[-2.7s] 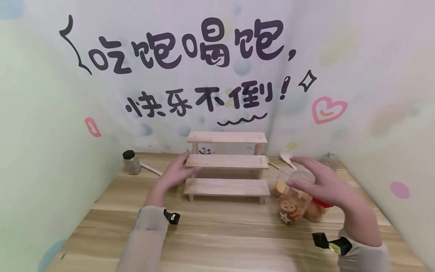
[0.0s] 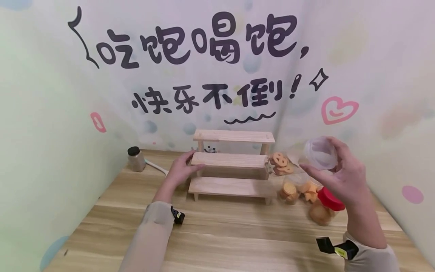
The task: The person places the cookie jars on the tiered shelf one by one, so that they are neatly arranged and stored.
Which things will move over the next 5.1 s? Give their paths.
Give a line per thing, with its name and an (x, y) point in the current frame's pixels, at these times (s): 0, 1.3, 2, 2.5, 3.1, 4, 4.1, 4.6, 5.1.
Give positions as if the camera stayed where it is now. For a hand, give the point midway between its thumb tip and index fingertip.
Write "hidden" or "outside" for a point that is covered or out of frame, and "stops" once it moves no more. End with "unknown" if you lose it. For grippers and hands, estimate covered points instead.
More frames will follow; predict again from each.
tall clear cookie jar: (301, 159) (263, 130) (247, 128) (229, 123) (216, 120) (218, 117) (218, 116) (219, 115) (219, 113)
right hand: (311, 155) (278, 124) (256, 121) (232, 116) (213, 114) (215, 114) (215, 114) (215, 118) (218, 130)

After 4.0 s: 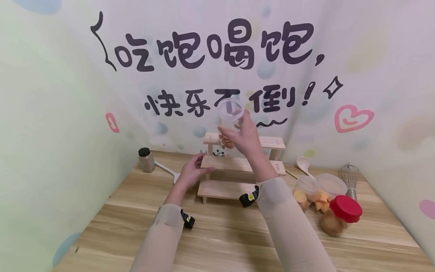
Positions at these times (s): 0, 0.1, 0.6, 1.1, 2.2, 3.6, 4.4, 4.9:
right hand: (227, 119) (227, 119) (226, 123) (229, 135) (227, 133) (232, 144) (284, 169) (347, 198)

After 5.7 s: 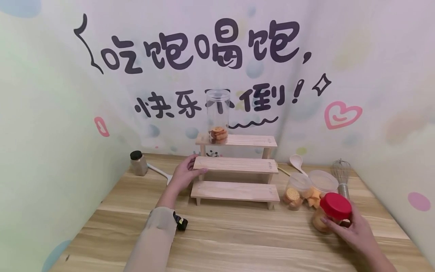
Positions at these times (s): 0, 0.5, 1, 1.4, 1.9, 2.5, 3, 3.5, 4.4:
cookie jar with red lid: (331, 212) (332, 214) (332, 214) (333, 215) (333, 215) (333, 216) (334, 215) (337, 204) (310, 166)
right hand: (329, 209) (330, 211) (331, 213) (331, 212) (332, 212) (333, 212) (333, 212) (336, 202) (309, 163)

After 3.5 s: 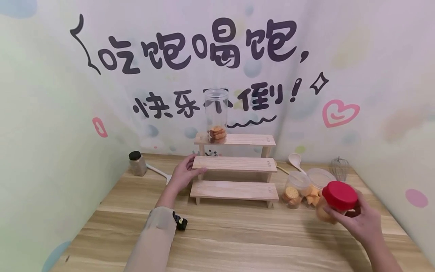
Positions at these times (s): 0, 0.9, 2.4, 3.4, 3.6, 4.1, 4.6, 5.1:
cookie jar with red lid: (335, 202) (308, 164) (267, 124) (259, 131) (259, 132) (260, 134) (258, 133) (256, 134)
right hand: (334, 200) (308, 161) (266, 118) (257, 126) stops

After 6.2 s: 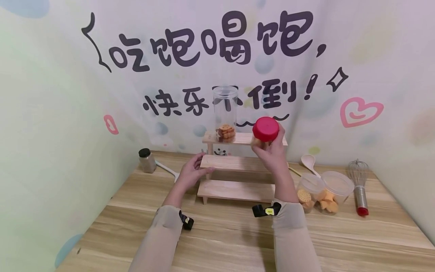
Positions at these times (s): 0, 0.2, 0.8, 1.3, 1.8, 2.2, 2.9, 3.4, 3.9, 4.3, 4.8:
cookie jar with red lid: (264, 134) (263, 133) (263, 131) (262, 128) stops
right hand: (261, 135) (262, 135) (262, 134) (262, 133) (262, 134) (262, 134) (262, 134) (262, 135) (264, 132) (271, 123) (289, 148)

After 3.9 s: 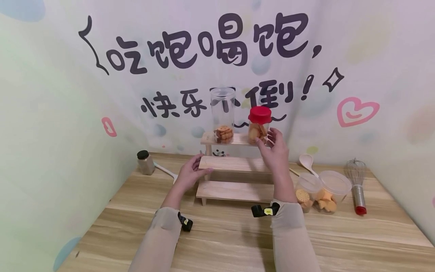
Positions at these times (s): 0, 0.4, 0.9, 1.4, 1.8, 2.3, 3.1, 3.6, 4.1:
small clear jar of round cookies: (307, 192) (307, 192) (307, 192) (307, 192) (304, 193) (304, 198) (304, 204) stops
right hand: (262, 133) (268, 124) (286, 148) (299, 178) (300, 182) (301, 189) (303, 200) (305, 201) (301, 204)

